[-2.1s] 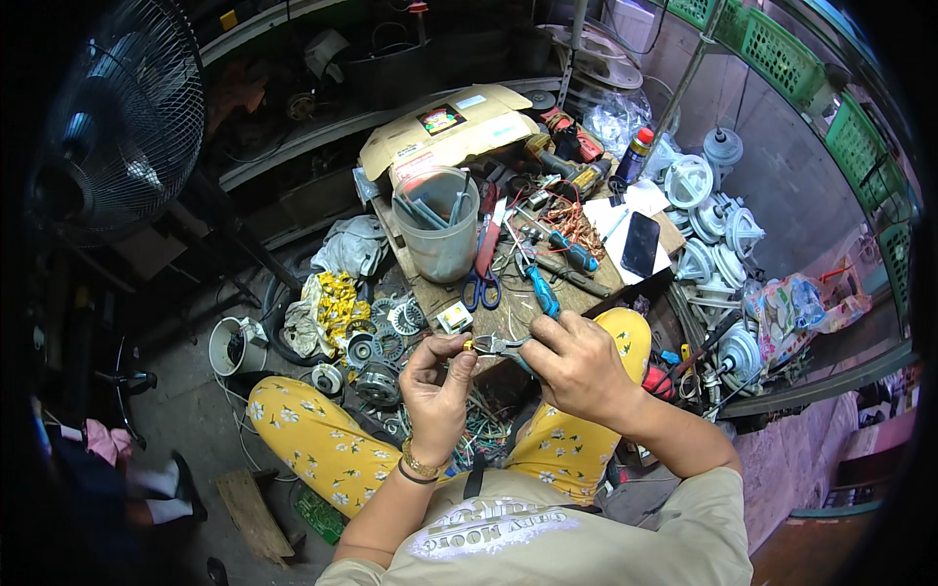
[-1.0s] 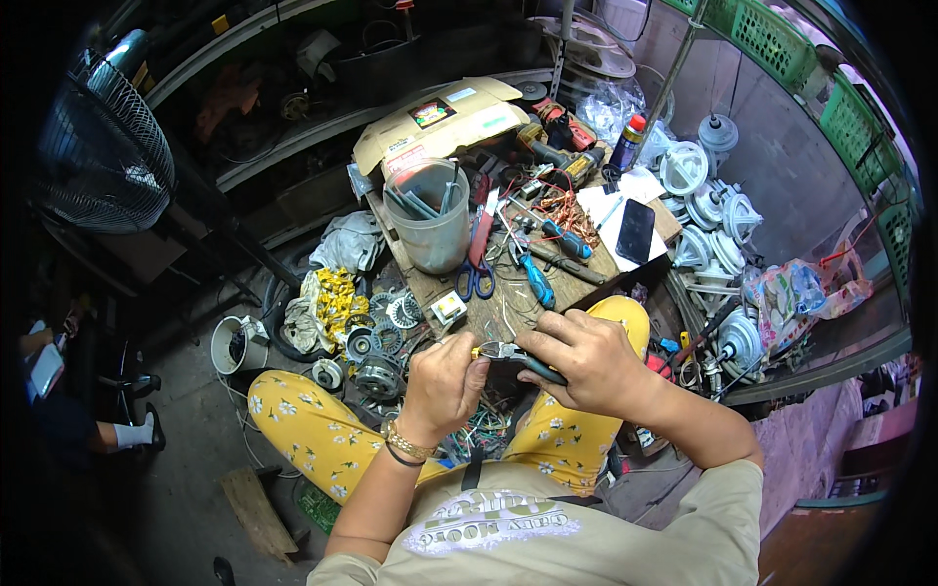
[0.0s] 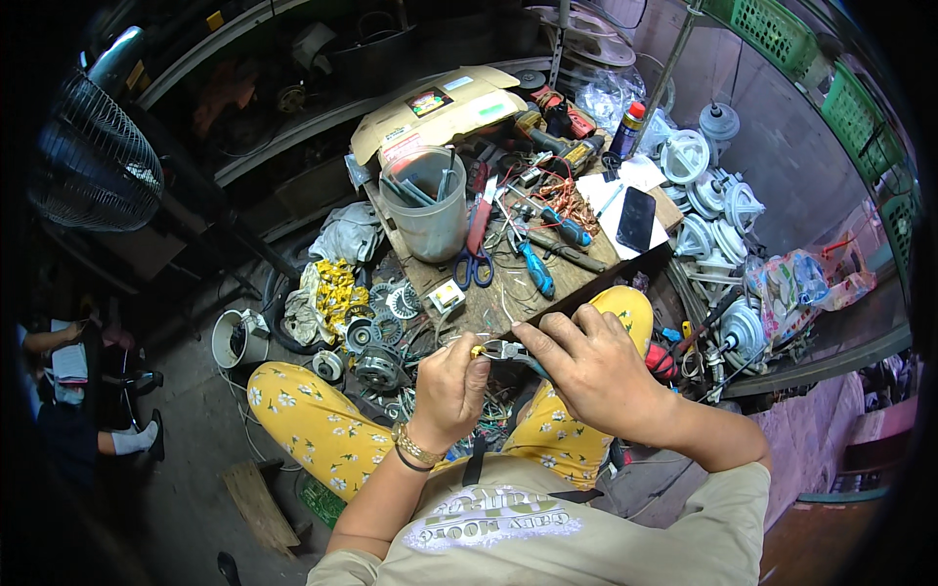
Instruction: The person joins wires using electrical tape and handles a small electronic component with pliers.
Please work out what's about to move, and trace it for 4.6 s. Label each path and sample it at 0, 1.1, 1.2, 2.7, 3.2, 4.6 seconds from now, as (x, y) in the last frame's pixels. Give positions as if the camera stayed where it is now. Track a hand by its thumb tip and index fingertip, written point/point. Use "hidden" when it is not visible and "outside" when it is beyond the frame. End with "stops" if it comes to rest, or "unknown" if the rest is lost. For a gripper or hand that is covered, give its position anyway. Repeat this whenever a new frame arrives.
pliers with grey-green handles: (517, 353) (516, 352) (515, 355) (501, 293) stops
small yellow ring coil with wire: (478, 350) (477, 348) (476, 348) (443, 347) (460, 344) (491, 357)
left hand: (492, 359)/(481, 348) (482, 359)/(484, 338) (482, 359)/(484, 338) (436, 352)/(451, 362) (461, 353)/(464, 340) (477, 350)/(492, 344)
right hand: (558, 367)/(526, 326) (549, 369)/(525, 335) (544, 372)/(521, 339) (497, 311)/(502, 282) (481, 352)/(477, 339) (503, 359)/(495, 342)

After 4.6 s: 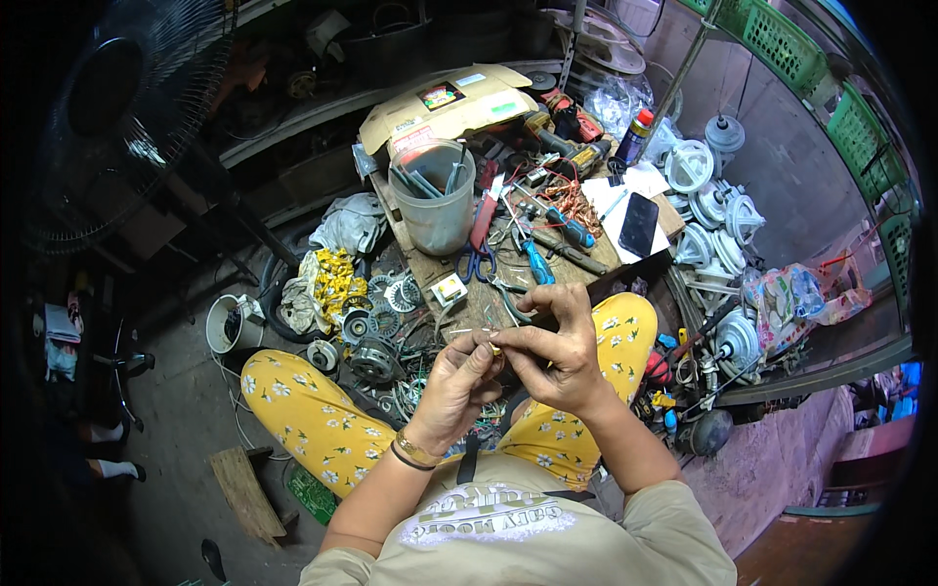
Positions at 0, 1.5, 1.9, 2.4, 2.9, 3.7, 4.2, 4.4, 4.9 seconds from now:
small yellow ring coil with wire: (495, 350) (489, 338) (477, 328) (486, 339) (458, 320) (454, 316) (481, 329) (487, 334) (489, 337)
left hand: (482, 343)/(497, 338) (486, 342)/(481, 340) (479, 334)/(476, 326) (481, 346)/(476, 333) (460, 331)/(463, 314) (450, 322)/(459, 315) (483, 335)/(478, 325) (489, 341)/(484, 327) (493, 344)/(478, 342)
right hand: (507, 353)/(501, 334) (504, 339)/(511, 323) (498, 328)/(497, 326) (495, 340)/(501, 335) (493, 319)/(485, 310) (478, 325)/(481, 328) (499, 330)/(511, 331) (494, 335)/(504, 340) (500, 332)/(490, 332)

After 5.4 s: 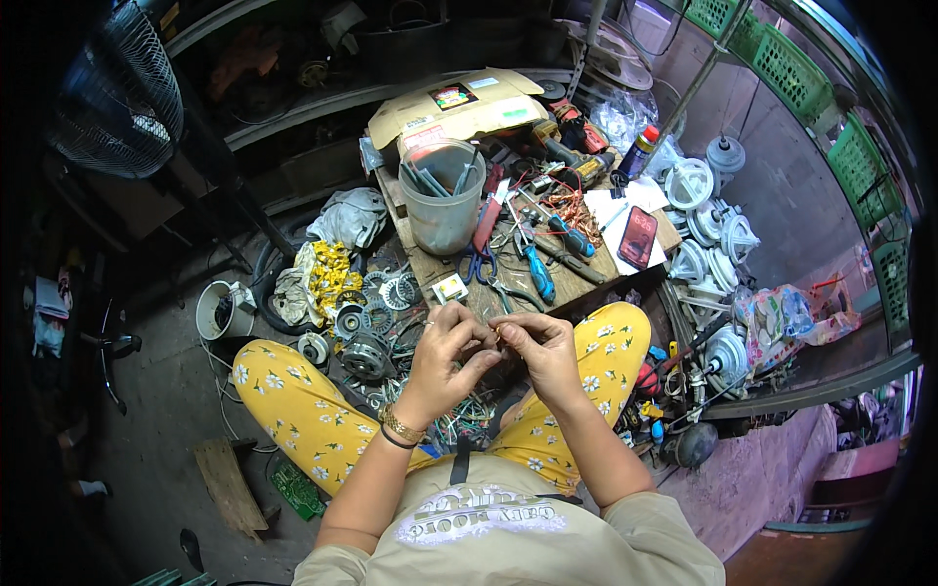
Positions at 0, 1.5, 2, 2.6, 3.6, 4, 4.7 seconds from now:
small yellow ring coil with wire: (497, 337) (497, 335) (495, 340) (504, 343) (515, 326) hidden hidden
left hand: (495, 352)/(485, 345) (496, 345)/(491, 331) (493, 349)/(486, 341) (498, 352)/(488, 348) (470, 335)/(477, 341) (460, 317)/(460, 323) (460, 314)/(466, 317)
right hand: (504, 328)/(493, 325) (507, 335)/(505, 333) (502, 348)/(497, 335) (506, 347)/(502, 338) (521, 325)/(506, 323) (520, 289)/(517, 285) (479, 214)/(510, 199)

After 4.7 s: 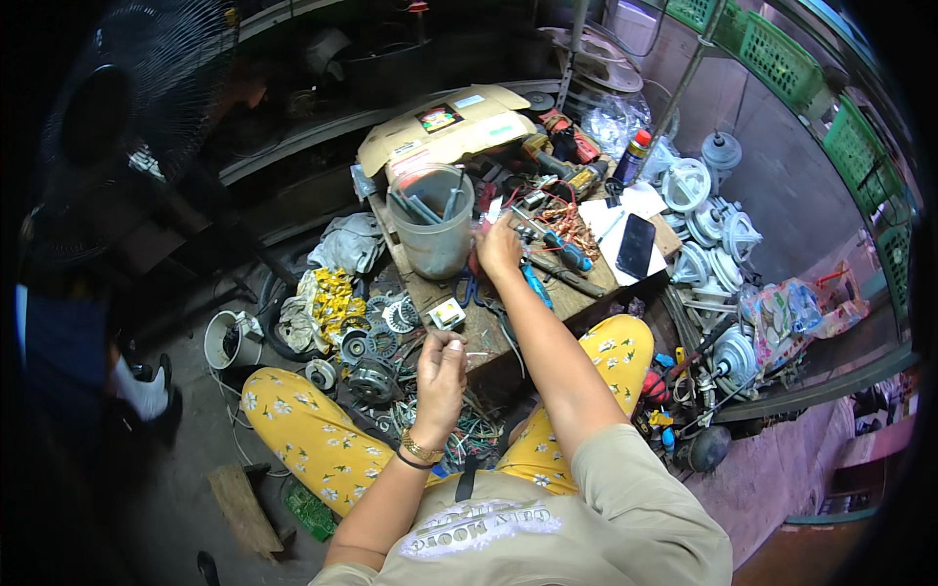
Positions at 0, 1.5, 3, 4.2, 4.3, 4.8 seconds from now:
red utility knife: (488, 223) (495, 371) (518, 391) (492, 248) stops
left hand: (457, 341)/(463, 342) (453, 352)/(456, 349) (464, 360)/(451, 347) (412, 330)/(408, 324) (412, 328)/(407, 320) (466, 359)/(466, 344)
right hand: (477, 235)/(506, 218) (482, 372)/(472, 332) (500, 368)/(477, 352) (461, 356)/(461, 351) (460, 355)/(460, 350) (475, 344)/(482, 333)

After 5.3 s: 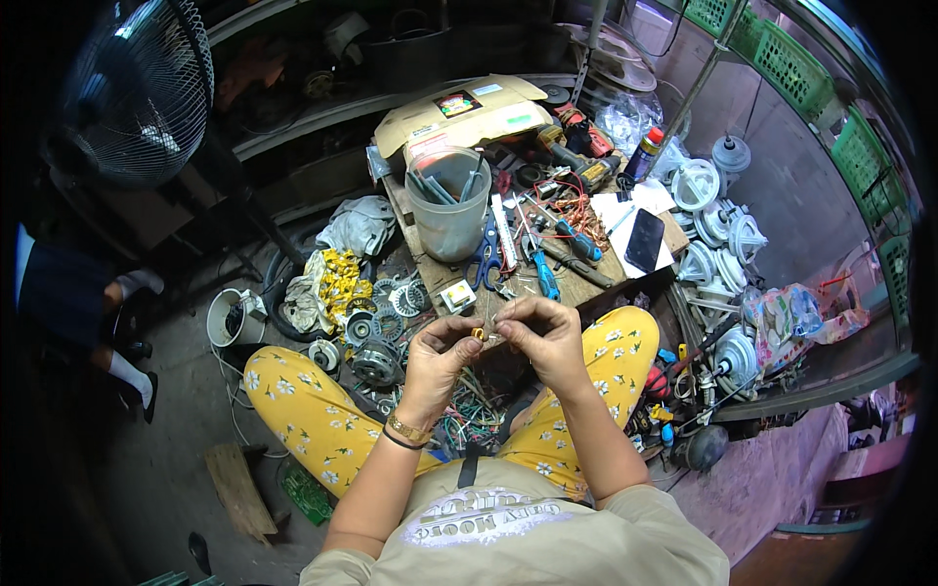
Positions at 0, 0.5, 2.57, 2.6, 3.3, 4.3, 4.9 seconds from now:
small yellow ring coil with wire: (478, 334) (477, 331) (497, 337) (497, 337) (500, 331) (479, 323) (478, 324)
left hand: (479, 341)/(477, 324) (483, 342)/(480, 328) (497, 349)/(493, 332) (497, 349)/(493, 332) (494, 340)/(491, 328) (482, 330)/(479, 315) (480, 338)/(475, 321)
right hand: (500, 327)/(501, 321) (488, 347)/(494, 317) (503, 337)/(498, 339) (504, 337)/(500, 340) (520, 333)/(519, 315) (506, 335)/(506, 326) (496, 330)/(490, 324)

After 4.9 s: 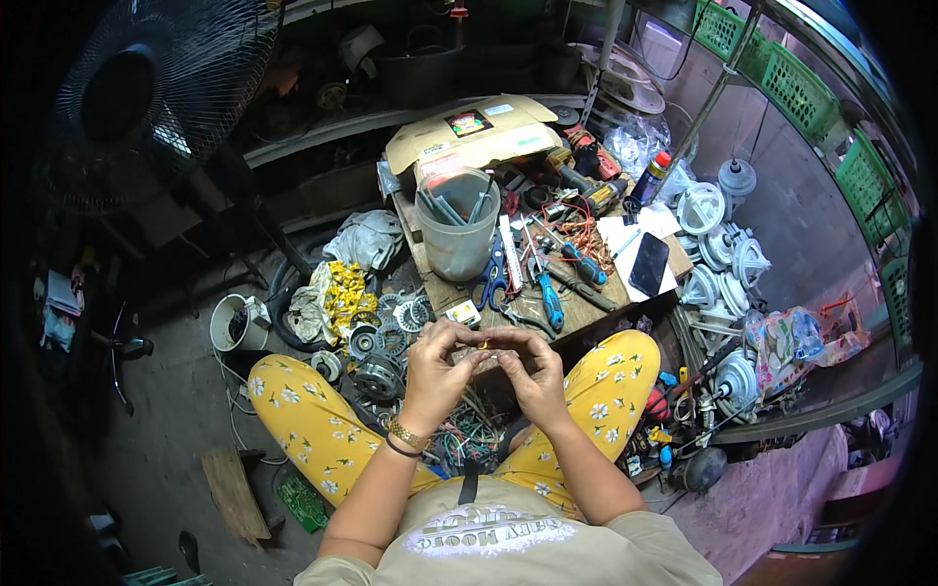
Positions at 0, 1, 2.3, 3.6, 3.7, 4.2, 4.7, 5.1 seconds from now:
small yellow ring coil with wire: (484, 344) (463, 330) (483, 343) (492, 349) (496, 347) (502, 346) (486, 340) (492, 353)
left hand: (485, 358)/(481, 342) (466, 340)/(465, 330) (477, 351)/(475, 339) (494, 359)/(484, 345) (493, 357)/(482, 345) (496, 353)/(491, 347) (488, 347)/(482, 336) (491, 362)/(481, 351)
right hand: (501, 351)/(495, 345) (598, 354)/(588, 371) (492, 349)/(495, 346) (499, 355)/(497, 347) (500, 355)/(495, 348) (526, 341)/(519, 345) (503, 357)/(501, 345) (499, 358)/(495, 352)

